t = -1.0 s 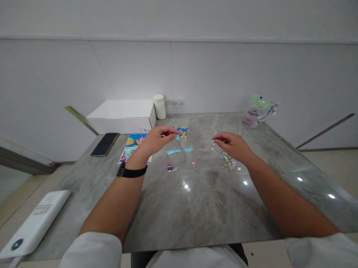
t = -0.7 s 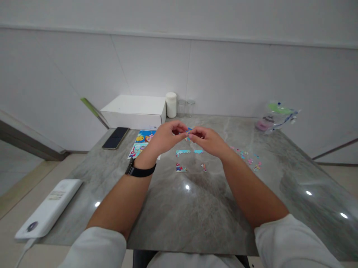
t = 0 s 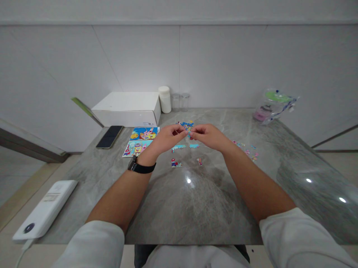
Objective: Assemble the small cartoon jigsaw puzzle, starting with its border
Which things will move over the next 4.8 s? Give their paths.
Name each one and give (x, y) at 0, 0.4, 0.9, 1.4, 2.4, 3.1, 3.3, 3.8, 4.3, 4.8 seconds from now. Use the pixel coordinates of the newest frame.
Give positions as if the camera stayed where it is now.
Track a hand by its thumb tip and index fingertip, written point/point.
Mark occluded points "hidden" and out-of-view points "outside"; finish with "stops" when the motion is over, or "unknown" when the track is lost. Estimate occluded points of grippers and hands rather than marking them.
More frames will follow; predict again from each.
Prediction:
light blue puzzle piece: (189, 136) (189, 135) (189, 138) (190, 137) (189, 137) (186, 146) (186, 146) (186, 147) (189, 140) (188, 139)
left hand: (188, 132)/(185, 137) (187, 134)/(184, 138) (189, 137)/(186, 142) (180, 128)/(179, 131) (188, 140)/(186, 144) (182, 145)/(182, 145) (182, 146)/(182, 146) (182, 147)/(182, 146) (182, 146)/(182, 146) (185, 137)/(184, 141)
right hand: (187, 135)/(191, 140) (191, 131)/(191, 134) (188, 138)/(189, 137) (190, 136)/(190, 134) (189, 136)/(189, 135) (189, 144)/(186, 145) (188, 145)/(186, 145) (188, 146)/(186, 146) (191, 139)/(189, 139) (188, 138)/(189, 136)

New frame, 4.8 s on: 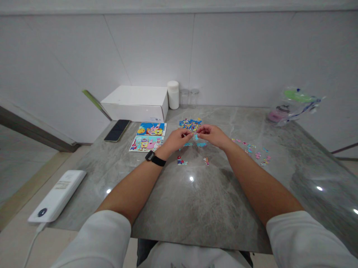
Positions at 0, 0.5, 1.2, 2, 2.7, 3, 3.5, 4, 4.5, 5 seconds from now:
light blue puzzle piece: (196, 137) (194, 139) (195, 139) (196, 141) (197, 145) (195, 147) (198, 140) (198, 141) (199, 137) (197, 138)
left hand: (193, 135)/(191, 139) (193, 137)/(191, 141) (193, 138)/(191, 142) (194, 139)/(192, 143) (196, 143)/(194, 147) (196, 144)/(192, 148) (183, 126)/(183, 129) (181, 126)/(181, 129) (188, 130)/(187, 133) (196, 139)/(194, 140)
right hand: (196, 136)/(196, 134) (194, 139)/(195, 136) (196, 141)/(194, 137) (198, 144)/(195, 140) (196, 145)/(194, 141) (196, 147)/(193, 143) (200, 139)/(198, 138) (200, 142)/(198, 141) (200, 138)/(200, 136) (197, 141)/(199, 138)

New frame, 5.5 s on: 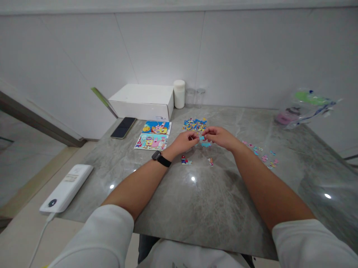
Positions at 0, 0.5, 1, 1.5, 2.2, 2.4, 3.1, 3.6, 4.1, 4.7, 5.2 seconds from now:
light blue puzzle piece: (202, 138) (202, 137) (203, 139) (199, 144) (197, 144) (197, 144) (197, 144) (197, 144) (196, 143) (200, 144) (200, 144)
left hand: (199, 140)/(197, 142) (199, 141)/(198, 144) (187, 134)/(191, 134) (192, 140)/(192, 140) (193, 144)/(194, 144) (193, 144)/(194, 144) (194, 144)/(194, 144) (193, 144)/(194, 145) (193, 144)/(194, 144) (195, 144)/(194, 145) (196, 140)/(192, 142)
right hand: (204, 138)/(203, 136) (203, 138)/(203, 135) (203, 138)/(203, 136) (202, 143)/(199, 142) (200, 144)/(197, 141) (200, 146)/(198, 144) (199, 145)/(197, 143) (199, 146)/(198, 144) (200, 145)/(197, 145) (249, 118)/(245, 118) (265, 154)/(261, 154)

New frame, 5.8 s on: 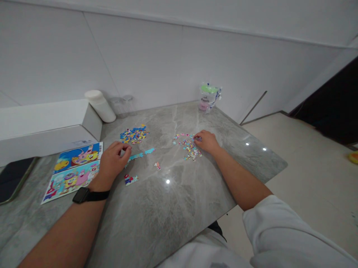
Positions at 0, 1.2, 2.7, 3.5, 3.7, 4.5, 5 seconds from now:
blue and purple puzzle piece: (195, 138) (143, 130) (132, 147) (146, 141) (154, 142) (155, 148) (154, 149)
left hand: (130, 149)/(130, 151) (115, 141)/(120, 142) (132, 147)/(132, 150) (137, 150)/(141, 150) (144, 156)/(148, 152) (148, 160)/(150, 156) (149, 160)/(150, 156)
right hand: (195, 141)/(194, 138) (145, 130)/(148, 128) (135, 147)/(137, 146) (148, 140)/(149, 139) (158, 141)/(156, 142) (157, 147)/(156, 148) (157, 148)/(156, 149)

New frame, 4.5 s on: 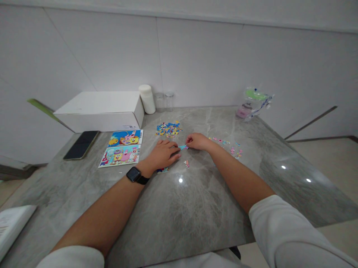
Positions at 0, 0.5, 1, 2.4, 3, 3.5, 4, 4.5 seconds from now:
pale blue patterned puzzle piece: hidden hidden hidden hidden hidden (233, 151) (235, 148) (240, 143)
left hand: (180, 156)/(181, 152) (180, 156)/(181, 152) (173, 144)/(176, 142) (187, 167)/(188, 169) (188, 162)/(189, 160) stops
right hand: (188, 146)/(186, 146) (187, 146)/(186, 147) (191, 136)/(189, 136) (239, 138)/(236, 138) (247, 139)/(245, 138) (232, 153)/(231, 152) (237, 150)/(233, 149) (241, 144)/(239, 144)

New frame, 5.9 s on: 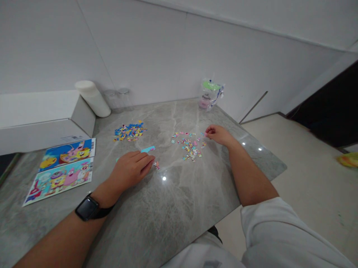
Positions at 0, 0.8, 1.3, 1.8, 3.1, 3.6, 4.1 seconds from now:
pink multicolored puzzle piece: hidden hidden (203, 146) (201, 145) (181, 141) (113, 135) (119, 142)
left hand: (152, 163)/(153, 161) (152, 163)/(153, 161) (152, 163)/(153, 161) (152, 163)/(153, 162) (115, 138)/(120, 139) (89, 134)/(97, 138) (119, 146)/(118, 152)
right hand: (206, 135)/(206, 135) (208, 136)/(207, 137) (205, 143)/(205, 143) (206, 147)/(202, 146) (181, 141)/(182, 141) (105, 138)/(114, 135) (115, 144)/(121, 140)

